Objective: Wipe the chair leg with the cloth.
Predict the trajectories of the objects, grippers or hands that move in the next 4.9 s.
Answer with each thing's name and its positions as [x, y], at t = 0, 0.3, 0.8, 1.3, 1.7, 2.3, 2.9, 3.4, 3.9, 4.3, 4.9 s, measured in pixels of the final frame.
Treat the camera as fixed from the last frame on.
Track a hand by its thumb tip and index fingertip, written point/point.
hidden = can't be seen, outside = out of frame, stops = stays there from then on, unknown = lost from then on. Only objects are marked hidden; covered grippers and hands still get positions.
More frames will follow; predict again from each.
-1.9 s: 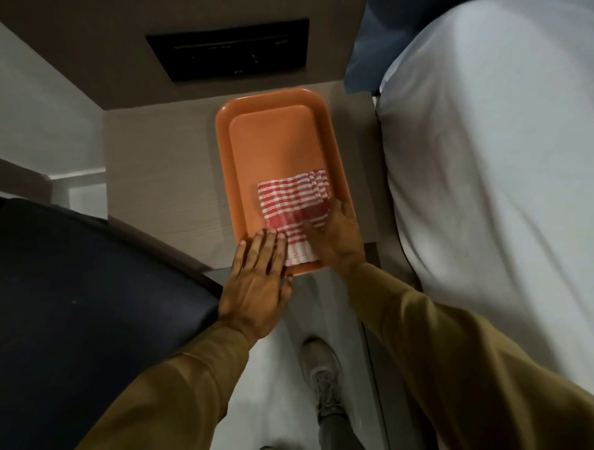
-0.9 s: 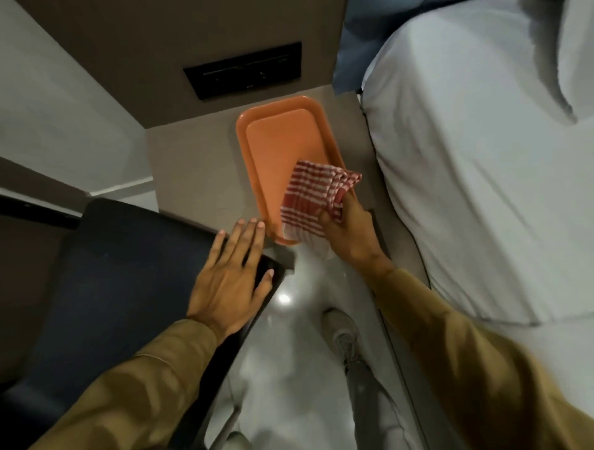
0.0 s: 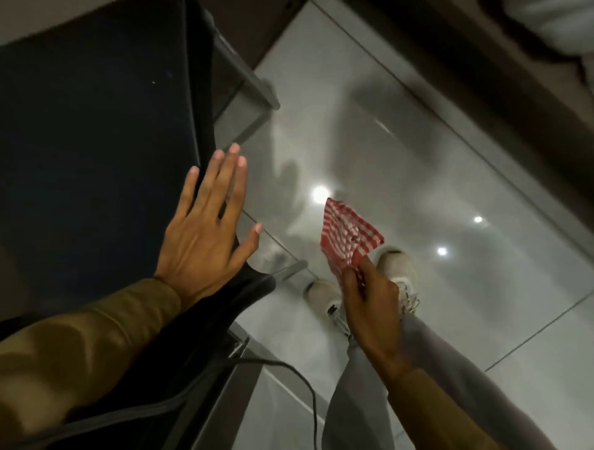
red and white checkered cloth: [346, 238] [349, 275] [338, 285] [278, 266] [295, 262] [296, 259] [294, 260] [274, 266] [292, 262] [279, 264] [278, 264]
right hand: [348, 265]/[339, 264] [342, 298]/[341, 290] [336, 303]/[335, 294] [278, 296]/[273, 280] [295, 282]/[291, 273] [293, 277]/[292, 269] [294, 283]/[291, 272] [277, 297]/[272, 281] [297, 275]/[292, 264] [288, 296]/[281, 274] [276, 293]/[272, 275]

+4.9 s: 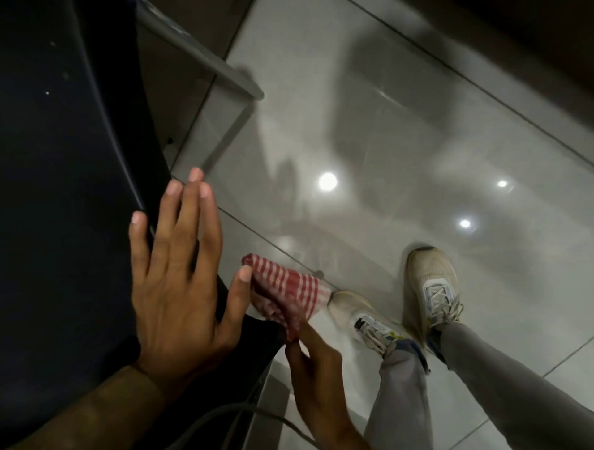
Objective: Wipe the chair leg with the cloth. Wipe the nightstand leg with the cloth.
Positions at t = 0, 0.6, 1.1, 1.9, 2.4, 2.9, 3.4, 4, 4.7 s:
red and white checkered cloth: [287, 293] [283, 299] [306, 272] [362, 108] outside [222, 36] outside outside outside
left hand: [242, 257]/[197, 183] [242, 258]/[195, 185] [242, 258]/[201, 185] outside outside outside outside outside outside
right hand: [289, 334]/[280, 312] [288, 327]/[277, 312] [319, 293]/[313, 286] [372, 135]/[357, 131] [235, 14]/[219, 2] [224, 62]/[215, 61] [157, 22]/[147, 29] [161, 3]/outside [173, 10]/outside

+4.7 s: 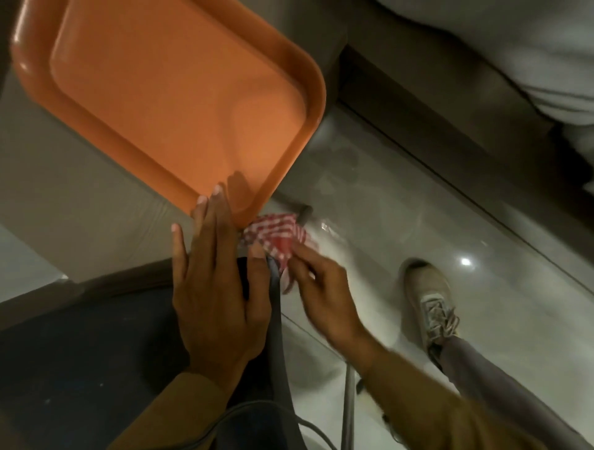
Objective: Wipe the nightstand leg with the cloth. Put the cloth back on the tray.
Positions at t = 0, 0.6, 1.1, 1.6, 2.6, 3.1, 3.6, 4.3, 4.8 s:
red and white checkered cloth: [278, 239] [297, 216] [301, 218] [283, 237] [300, 212] [283, 248] [343, 202] [180, 102] [216, 123]
right hand: [294, 257]/[281, 238] [311, 233]/[301, 222] [305, 244]/[302, 229] [288, 270]/[272, 251] [310, 224]/[301, 215] [299, 251]/[284, 245] [376, 159]/[359, 184] [150, 18]/outside [245, 123]/[206, 86]

